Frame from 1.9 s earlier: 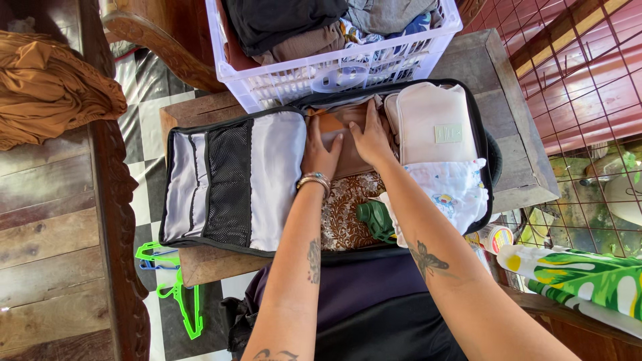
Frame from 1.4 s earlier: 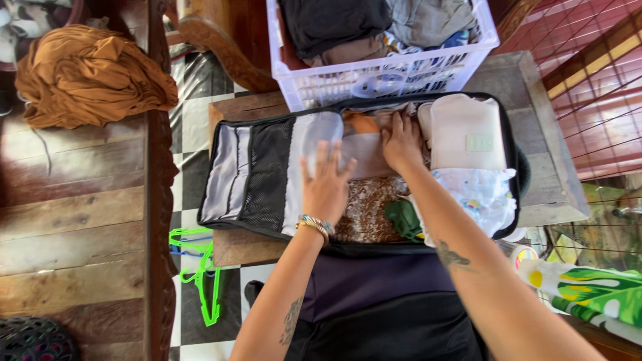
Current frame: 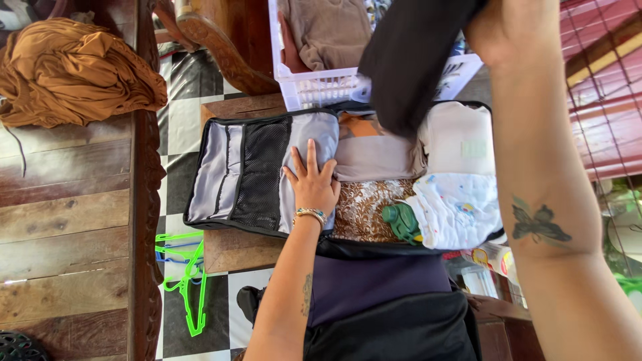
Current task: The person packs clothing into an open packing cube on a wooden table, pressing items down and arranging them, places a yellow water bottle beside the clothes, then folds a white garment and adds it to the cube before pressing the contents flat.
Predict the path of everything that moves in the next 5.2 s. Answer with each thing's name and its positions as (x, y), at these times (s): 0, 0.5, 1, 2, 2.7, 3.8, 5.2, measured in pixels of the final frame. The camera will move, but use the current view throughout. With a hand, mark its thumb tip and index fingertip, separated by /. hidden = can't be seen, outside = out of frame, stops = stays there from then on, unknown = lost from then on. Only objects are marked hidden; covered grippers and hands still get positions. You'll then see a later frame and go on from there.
black shorts: hidden (433, 155) (385, 188) (384, 186) (436, 124) (383, 153) (377, 148)
left hand: (334, 178)/(333, 165) (369, 141)/(345, 103) (332, 224)/(339, 210) (353, 217)/(351, 193) (352, 97)/(350, 70) (369, 146)/(360, 118) (379, 173)/(361, 142)

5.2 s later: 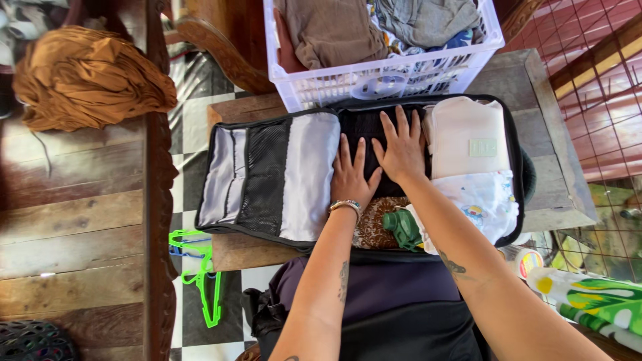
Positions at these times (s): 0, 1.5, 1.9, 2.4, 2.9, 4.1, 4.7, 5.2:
black shorts: (373, 145) (387, 150) stops
taupe brown garment: (331, 32) (397, 3) outside (420, 21) (444, 238) (365, 255) (363, 224) (375, 210)
left hand: (379, 171)/(360, 139) (377, 171)/(357, 141) (376, 170)/(358, 139) (373, 173)/(356, 143) (420, 235)/(380, 177) (316, 237)/(323, 230) (374, 225)/(361, 194) (360, 196)/(353, 172)
right hand: (373, 142)/(382, 114) (456, 20)/outside (407, 53)/(415, 27) (468, 3)/(451, 4) (494, 171)/(498, 119) (407, 266)/(390, 248) (364, 239)/(362, 205) (375, 220)/(368, 204)

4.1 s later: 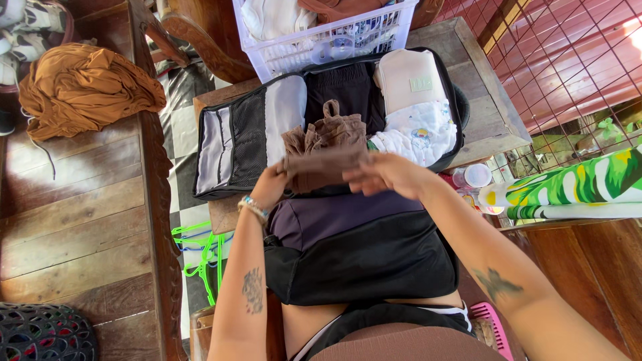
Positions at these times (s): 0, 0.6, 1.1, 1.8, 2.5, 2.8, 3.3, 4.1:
taupe brown garment: (325, 152) (323, 138) (334, 130) (333, 141) (335, 136) (333, 135) (335, 135) (340, 140)
left hand: (292, 171)/(298, 167) (338, 150)/(324, 128) (322, 128)/(315, 114) (238, 164)/(255, 159) (246, 168)/(254, 168) (311, 117)/(291, 100) (353, 129)/(354, 110) (357, 130)/(350, 110)
right hand: (362, 161)/(350, 158) (332, 166)/(326, 139) (340, 151)/(333, 141) (318, 165)/(313, 146) (321, 168)/(311, 154) (330, 165)/(320, 133) (366, 169)/(360, 133) (364, 169)/(363, 134)

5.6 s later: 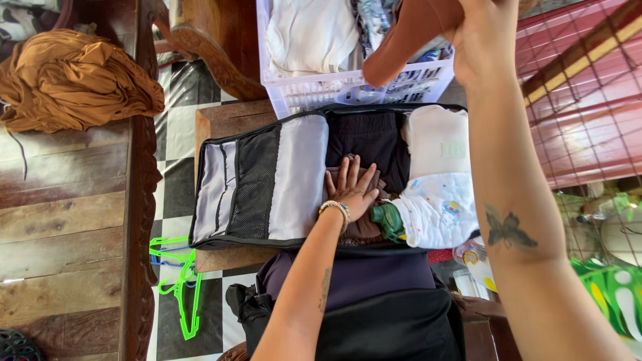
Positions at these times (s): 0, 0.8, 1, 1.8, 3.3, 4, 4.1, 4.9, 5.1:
rust-red button shirt: (416, 30) (363, 161) (358, 154) (363, 149) (367, 137) (366, 138) (366, 137) (372, 157) (372, 157)
white pants with gray stripes: (309, 35) (309, 35) (309, 35) (309, 35) (309, 35) (309, 35) (309, 35) (301, 24) (300, 24)
left hand: (377, 192)/(373, 166) (333, 159)/(312, 132) (331, 164)/(317, 138) (326, 161)/(308, 161) (365, 134)/(352, 117) (365, 137)/(352, 118) (367, 149)/(352, 126) (365, 156)/(349, 131) (364, 155)/(347, 129)
right hand: outside (388, 184)/(402, 159) (362, 169)/(364, 142) (337, 182)/(336, 154) (364, 137)/(359, 114) (360, 136)/(360, 109) (357, 137)/(360, 110) (315, 64)/(313, 39) (321, 58)/(315, 34)

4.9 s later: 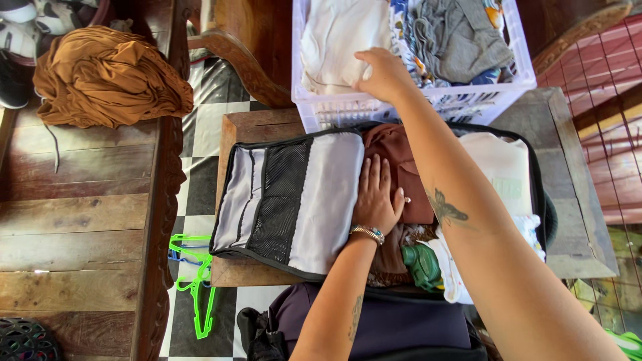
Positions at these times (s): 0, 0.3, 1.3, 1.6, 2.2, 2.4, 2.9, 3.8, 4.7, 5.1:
white pants with gray stripes: (343, 42) (341, 40) (466, 232) (561, 271) (456, 247) (451, 258) (441, 252) (446, 259) (462, 303) (462, 297)
left hand: (400, 190)/(384, 161) (399, 188)/(382, 158) (381, 194)/(318, 165) (415, 220)/(411, 189) (392, 249)/(374, 214) (393, 269)/(370, 234) (357, 238)/(345, 233) (390, 305)/(393, 281) (371, 295)/(370, 276) (409, 332)/(381, 293)
right hand: (354, 85)/(355, 58) (360, 78)/(356, 51) outside/(637, 169) unknown

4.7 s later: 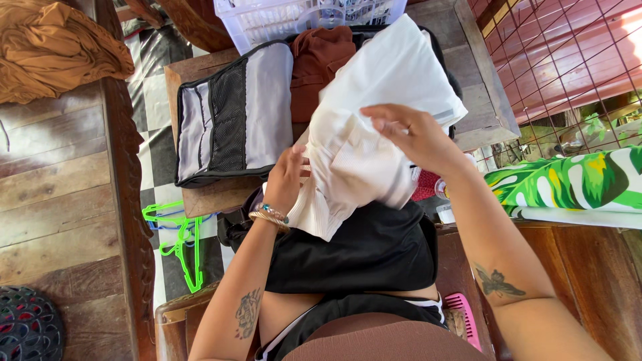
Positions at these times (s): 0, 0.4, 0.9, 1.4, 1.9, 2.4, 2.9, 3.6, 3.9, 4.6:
white pants with gray stripes: (369, 130) (370, 128) (364, 136) (396, 105) (390, 123) (400, 116) (395, 125) (390, 121) (388, 129) (386, 132)
left hand: (304, 152)/(306, 148) (338, 172)/(313, 151) (277, 172)/(284, 172) (319, 163)/(310, 170) (354, 167)/(347, 164) (354, 128)/(352, 121) (334, 157)/(329, 166) (303, 153)/(306, 143) (316, 167)/(312, 158) (312, 160)/(308, 140)
right hand: (383, 125)/(377, 111) (364, 171)/(370, 138) (422, 73)/(448, 60) outside (395, 143)/(406, 150) (398, 152)/(383, 146) (381, 182)/(366, 177) (375, 179)/(368, 169) (376, 187)/(368, 171) (383, 178)/(370, 169)

